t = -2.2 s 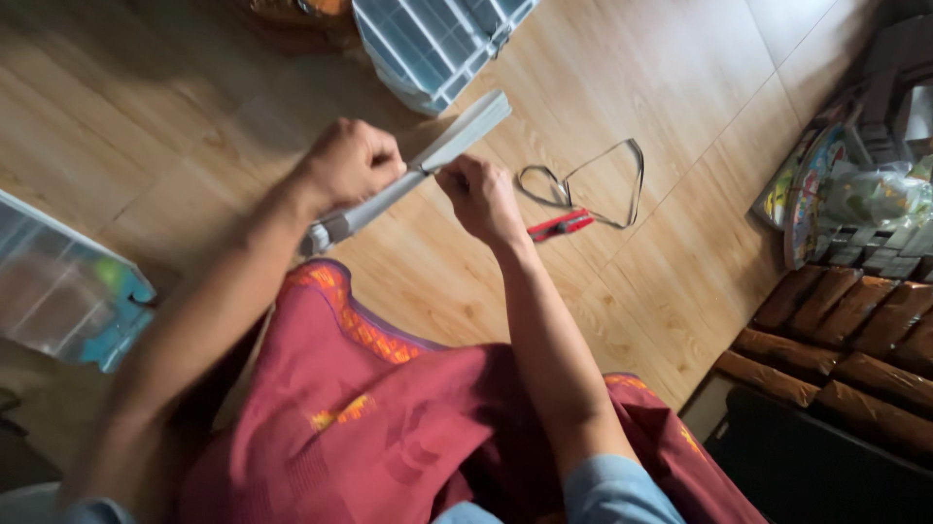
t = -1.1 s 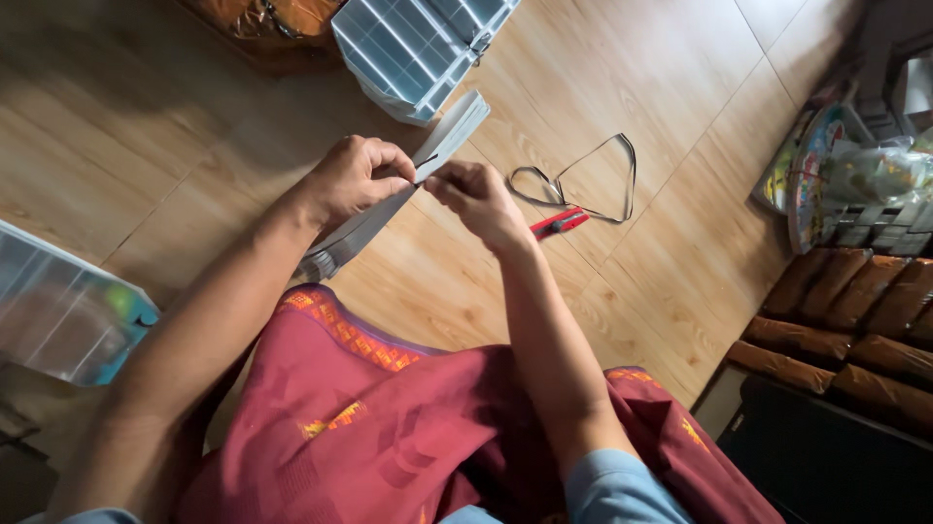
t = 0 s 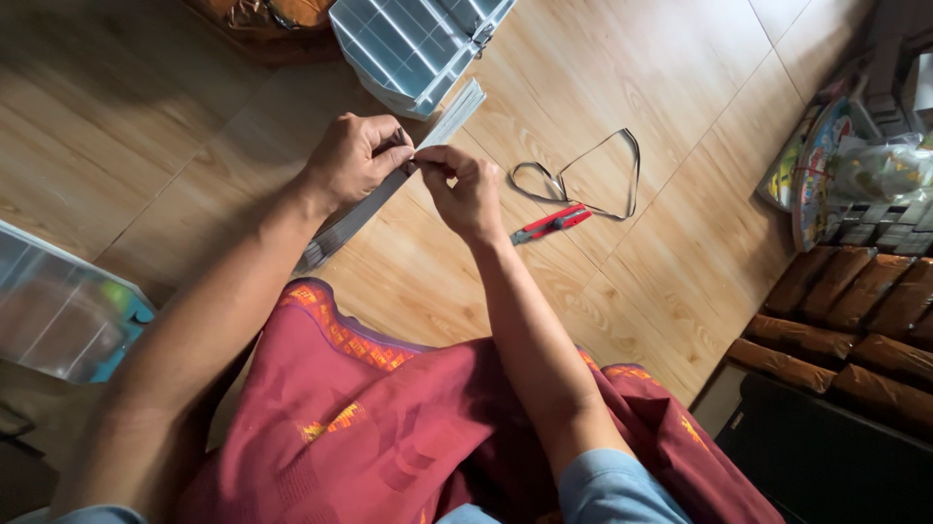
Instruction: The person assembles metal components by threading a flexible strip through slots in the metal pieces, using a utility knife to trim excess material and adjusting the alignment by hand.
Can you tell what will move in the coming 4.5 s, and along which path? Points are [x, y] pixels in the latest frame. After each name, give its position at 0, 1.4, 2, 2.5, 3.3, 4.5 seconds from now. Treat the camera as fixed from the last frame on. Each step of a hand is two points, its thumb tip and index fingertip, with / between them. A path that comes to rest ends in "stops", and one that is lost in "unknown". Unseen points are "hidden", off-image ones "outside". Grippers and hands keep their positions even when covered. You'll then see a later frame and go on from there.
stack of shiny ribbed metallic sheets: [394, 178] [391, 164] [388, 167] [390, 169] [391, 175] [443, 130]
thin black tying strip: [410, 157] [401, 155] [397, 156] [399, 167] [403, 170] [403, 181]
left hand: [411, 149]/[409, 151] [394, 162]/[379, 142] [393, 175]/[395, 161] [399, 175]/[389, 179] [385, 199]/[377, 158] [394, 202]/[385, 169]
right hand: [422, 163]/[418, 154] [405, 171]/[403, 168] [404, 169]/[400, 168] [403, 170]/[404, 173] [418, 177]/[428, 178] [450, 177]/[456, 153]

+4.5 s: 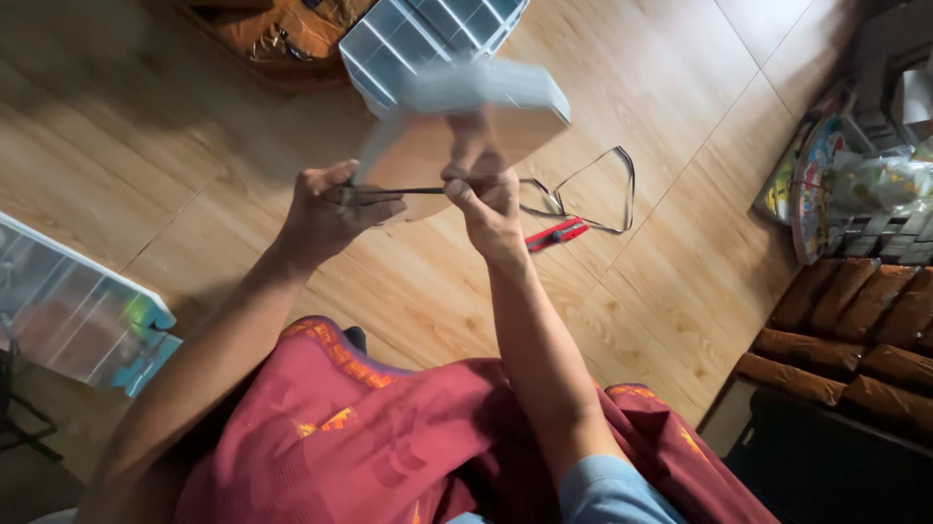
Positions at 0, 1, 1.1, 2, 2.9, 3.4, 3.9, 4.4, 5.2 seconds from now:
stack of shiny ribbed metallic sheets: [445, 143] [302, 99] [338, 137] [435, 2] stops
thin black tying strip: [408, 191] [360, 141] [376, 158] [481, 53] stops
stack of shiny flat metallic sheets with tab: hidden hidden hidden hidden hidden hidden hidden [254, 130] [359, 177]
left hand: [399, 210]/[391, 180] [92, 169]/[260, 101] [79, 149]/[236, 88] [394, 105]/[388, 145] outside unknown
right hand: [453, 188]/[459, 166] [484, 201]/[474, 163] [496, 204]/[484, 175] [418, 196]/[409, 196] [53, 246]/[61, 199] [120, 238]/[130, 202] [82, 195]/[98, 189] [298, 163]/[305, 132] [439, 205]/[431, 182]

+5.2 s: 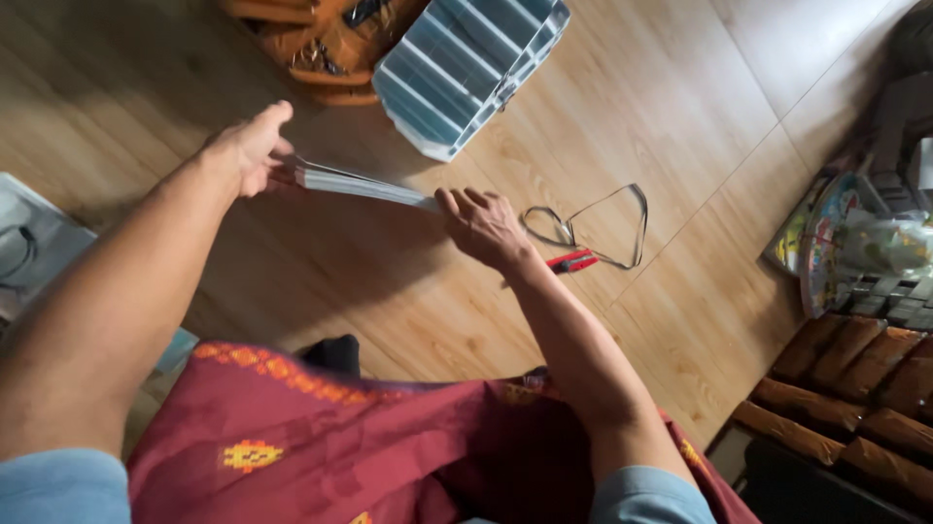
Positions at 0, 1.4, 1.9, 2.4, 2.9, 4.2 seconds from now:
stack of shiny flat metallic sheets with tab: [372, 186] [414, 171] [410, 165] [401, 229] [404, 228] [435, 236]
thin black tying strip: [586, 229] [586, 229] [586, 229] [598, 221] [579, 189] [564, 236]
left hand: [286, 115]/[289, 151] [322, 189]/[337, 170] [336, 182]/[332, 164] [343, 213]/[326, 219] [347, 213]/[325, 207] [460, 201]/[451, 215]
right hand: [451, 219]/[444, 196] [604, 170]/[576, 153] [507, 205]/[526, 161] [589, 206]/[590, 202] [585, 196]/[579, 202] [599, 221]/[632, 177]

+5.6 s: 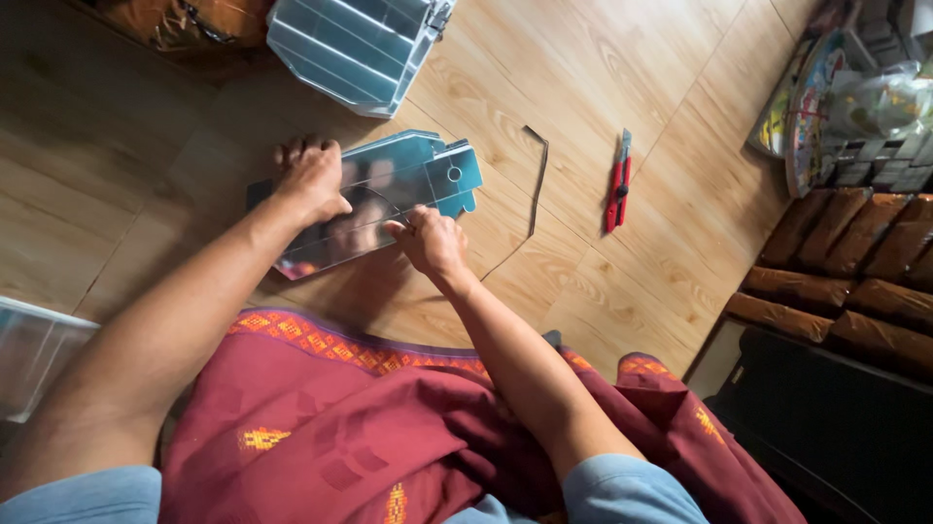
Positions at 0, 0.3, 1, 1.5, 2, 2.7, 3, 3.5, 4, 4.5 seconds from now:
stack of shiny flat metallic sheets with tab: [372, 199] [372, 198] [366, 202] [362, 205] [386, 178] [370, 185] [368, 188] [366, 177] [440, 209] [421, 234]
thin black tying strip: [518, 240] [536, 226] [536, 196] [489, 214] [492, 213] [520, 192] [520, 192] [513, 191] [453, 188] [345, 183]
left hand: [346, 209]/[331, 156] [317, 209]/[281, 164] [306, 235]/[261, 193] [302, 239]/[260, 204] [309, 236]/[316, 207] [323, 208]/[329, 201] [330, 223]/[332, 205] [339, 201]/[339, 190] [376, 232]/[390, 210] [380, 252]/[400, 166]
right hand: [386, 227]/[413, 233] [453, 173]/[466, 181] [451, 167]/[473, 148] [463, 175]/[464, 157] [484, 173]/[487, 152] [399, 109]/[413, 116] [397, 122]/[406, 106] [535, 181]/[556, 169] [457, 173]/[445, 173] [428, 177]/[418, 161]

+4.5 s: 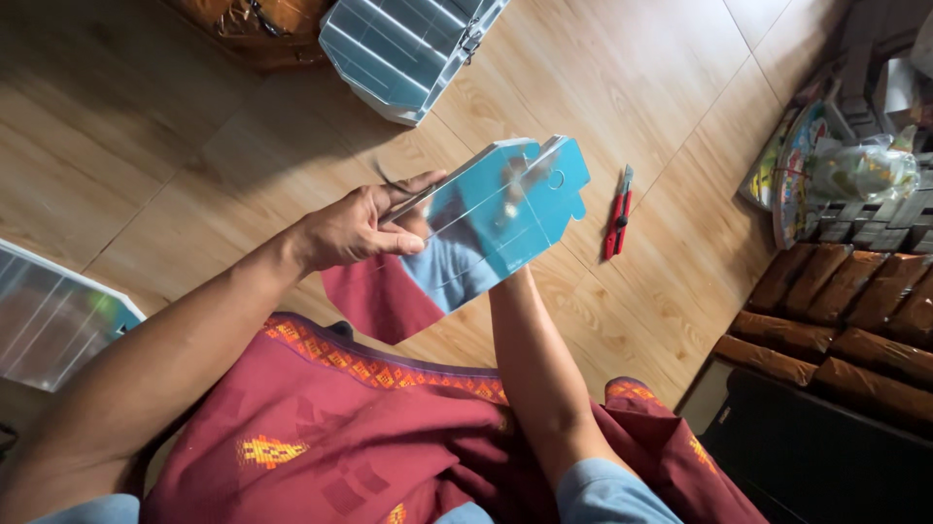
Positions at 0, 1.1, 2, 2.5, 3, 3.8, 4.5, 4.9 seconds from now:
stack of shiny flat metallic sheets with tab: [455, 237] [367, 184] [355, 189] [356, 194] [353, 198] [362, 190] stops
thin black tying strip: [391, 180] [404, 225] [377, 212] [370, 209] [367, 183] [371, 182] stops
left hand: [417, 248]/[445, 172] [337, 221]/[378, 172] [359, 181]/[361, 179] [359, 178]/[362, 174] [370, 189]/[371, 188] [370, 182]/[375, 185] [365, 175]/[373, 178] [365, 184]/[374, 179]
right hand: [465, 186]/[456, 171] [387, 207]/[386, 197] [391, 226]/[395, 221] [379, 215]/[400, 224] [373, 166]/[377, 182] [379, 190]/[383, 182] [366, 188]/[377, 176] [369, 194]/[371, 174]

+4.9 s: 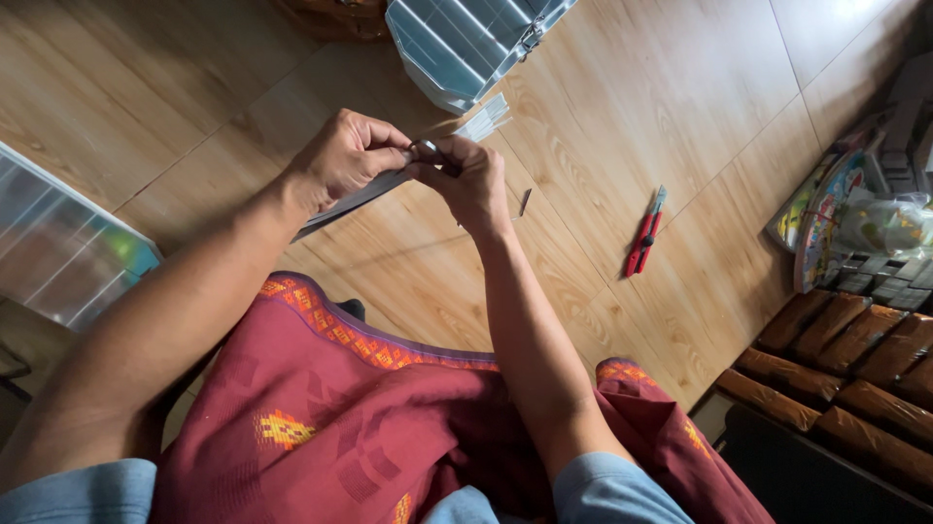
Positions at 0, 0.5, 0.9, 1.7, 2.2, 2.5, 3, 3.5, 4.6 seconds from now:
thin black tying strip: [423, 151] [427, 164] [426, 164] [421, 150] [416, 139] [411, 146] [403, 161] [410, 164] [416, 152]
left hand: [411, 158]/[420, 154] [406, 162]/[420, 154] [411, 161]/[426, 152] [409, 142]/[417, 145] [407, 139]/[412, 144] [405, 138]/[410, 146] [396, 148]/[400, 153] [406, 161]/[412, 158] [416, 161]/[420, 153]
right hand: [412, 168]/[417, 149] [412, 171]/[416, 162] [419, 169]/[425, 165] [419, 164]/[427, 153] [414, 170]/[425, 144] [416, 170]/[417, 161] [414, 195]/[415, 189] [426, 173]/[431, 174] [423, 168]/[420, 155]

